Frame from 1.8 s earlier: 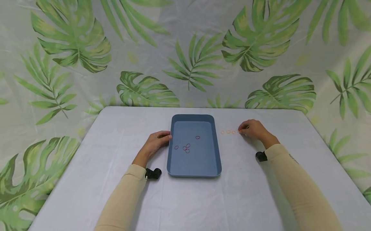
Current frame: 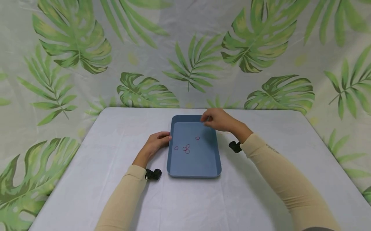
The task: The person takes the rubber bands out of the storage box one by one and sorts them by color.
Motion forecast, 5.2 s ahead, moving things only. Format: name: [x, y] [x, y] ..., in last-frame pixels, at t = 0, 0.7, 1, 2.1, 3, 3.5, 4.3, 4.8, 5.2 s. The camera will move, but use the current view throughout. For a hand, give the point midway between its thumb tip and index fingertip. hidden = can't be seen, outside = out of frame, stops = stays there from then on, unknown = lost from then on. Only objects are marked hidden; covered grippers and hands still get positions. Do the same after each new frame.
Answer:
red rubber band: [198, 138] [198, 138] [198, 138] [198, 138] [197, 135] [199, 135] [227, 133] [243, 133] [236, 138]
right hand: [205, 123] [201, 131] [200, 134] [200, 137] [199, 134] [201, 135] [229, 131] [245, 131] [239, 136]

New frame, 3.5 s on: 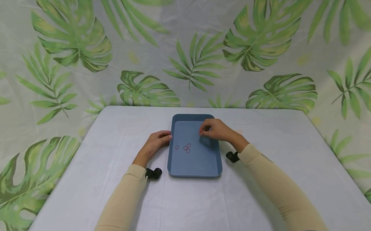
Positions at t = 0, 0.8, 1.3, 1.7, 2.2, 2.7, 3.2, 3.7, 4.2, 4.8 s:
red rubber band: [201, 135] [228, 133] [245, 132] [238, 137] [228, 141] [226, 140] stops
right hand: [202, 134] [230, 130] [246, 130] [240, 135] [231, 139] [229, 139] [229, 140] [229, 139] [221, 129] [199, 129]

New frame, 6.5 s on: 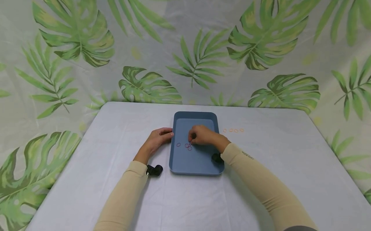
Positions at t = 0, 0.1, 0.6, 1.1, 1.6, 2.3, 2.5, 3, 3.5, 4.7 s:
red rubber band: [190, 142] [190, 142] [192, 139] [209, 124] [227, 123] [234, 135] [234, 137] stops
right hand: [194, 142] [194, 142] [196, 137] [211, 124] [230, 123] [237, 134] [237, 135] [235, 137] [234, 137] [233, 133]

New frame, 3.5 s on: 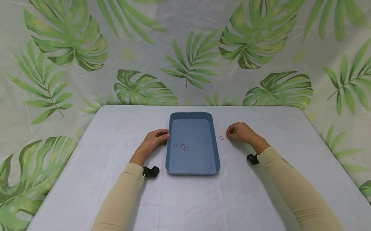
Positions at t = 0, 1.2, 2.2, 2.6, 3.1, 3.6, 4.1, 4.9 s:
red rubber band: [174, 146] [174, 146] [174, 146] [174, 146] [175, 145] [175, 145] [175, 145] [202, 132]
right hand: [229, 136] [228, 133] [186, 134] [180, 141] [178, 144] [178, 145] [179, 145] [205, 132]

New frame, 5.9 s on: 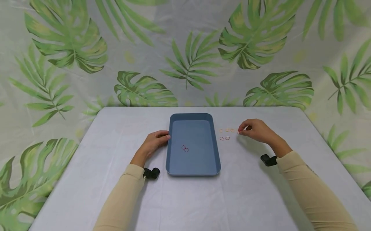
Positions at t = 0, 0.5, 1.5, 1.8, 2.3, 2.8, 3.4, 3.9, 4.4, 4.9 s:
right hand: [240, 132] [238, 136] [236, 137] [235, 136] [229, 130] [212, 128] [188, 132] [185, 140] [186, 143] [187, 146]

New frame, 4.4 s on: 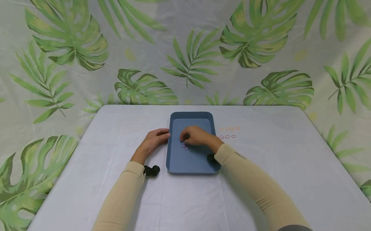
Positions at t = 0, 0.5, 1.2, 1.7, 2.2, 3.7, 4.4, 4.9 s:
red rubber band: [184, 146] [184, 145] [185, 145] [185, 137] [194, 133] [231, 129] [242, 133] [240, 135]
right hand: [186, 142] [187, 144] [188, 143] [187, 136] [196, 132] [234, 128] [244, 132] [242, 133]

